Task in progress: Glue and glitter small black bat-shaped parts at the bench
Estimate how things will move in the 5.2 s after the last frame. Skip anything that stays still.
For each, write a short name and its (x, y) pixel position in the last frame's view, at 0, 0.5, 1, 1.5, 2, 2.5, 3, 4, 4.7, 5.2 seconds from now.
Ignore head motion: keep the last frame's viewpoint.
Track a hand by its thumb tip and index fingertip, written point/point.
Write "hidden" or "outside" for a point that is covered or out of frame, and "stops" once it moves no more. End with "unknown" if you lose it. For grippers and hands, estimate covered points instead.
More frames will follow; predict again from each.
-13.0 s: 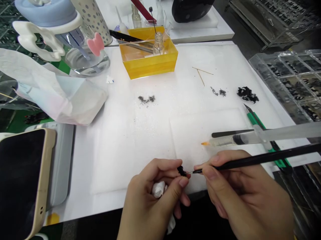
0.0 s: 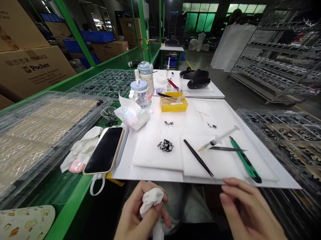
black tweezers: (198, 157) (198, 157) (198, 157) (198, 157) (198, 157) (231, 168) (211, 149) stops
glue syringe with orange tip: (219, 139) (219, 139) (219, 139) (219, 139) (219, 139) (219, 139) (219, 139) (238, 160) stops
crumpled white tissue: hidden (133, 187) (133, 187) hidden hidden hidden hidden (183, 166) (182, 169) (182, 169)
right hand: (219, 196)/(217, 190) (206, 161)/(204, 159) (161, 149)/(156, 150) (174, 146)/(169, 145) (207, 163)/(207, 160) (240, 174)/(232, 170) unknown

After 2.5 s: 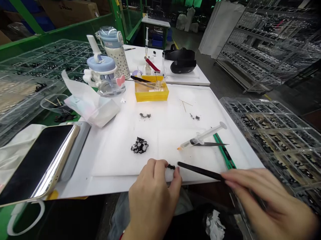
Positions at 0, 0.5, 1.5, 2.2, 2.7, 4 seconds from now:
black tweezers: (211, 174) (207, 154) stops
glue syringe with orange tip: (202, 137) (202, 137) (218, 157) (216, 158) (217, 157) (226, 160)
left hand: (170, 169)/(166, 168) (169, 174)/(172, 164) (169, 175)/(172, 167) stops

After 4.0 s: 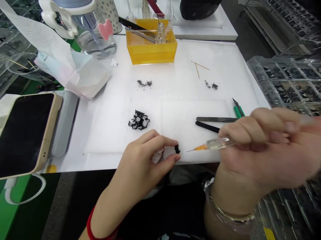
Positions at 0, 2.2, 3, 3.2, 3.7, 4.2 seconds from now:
glue syringe with orange tip: (246, 138) hidden (252, 158) (258, 158) (263, 155) (262, 152)
small black bat-shaped part: (177, 149) (112, 128) (112, 124) stops
small black bat-shaped part: hidden hidden (163, 137) (190, 143) (189, 137) (191, 139)
left hand: (173, 155)/(177, 146) (113, 132)/(111, 123) (154, 140)/(158, 140) (175, 135)/(183, 140) (187, 140)/(180, 142) (191, 138)/(182, 142)

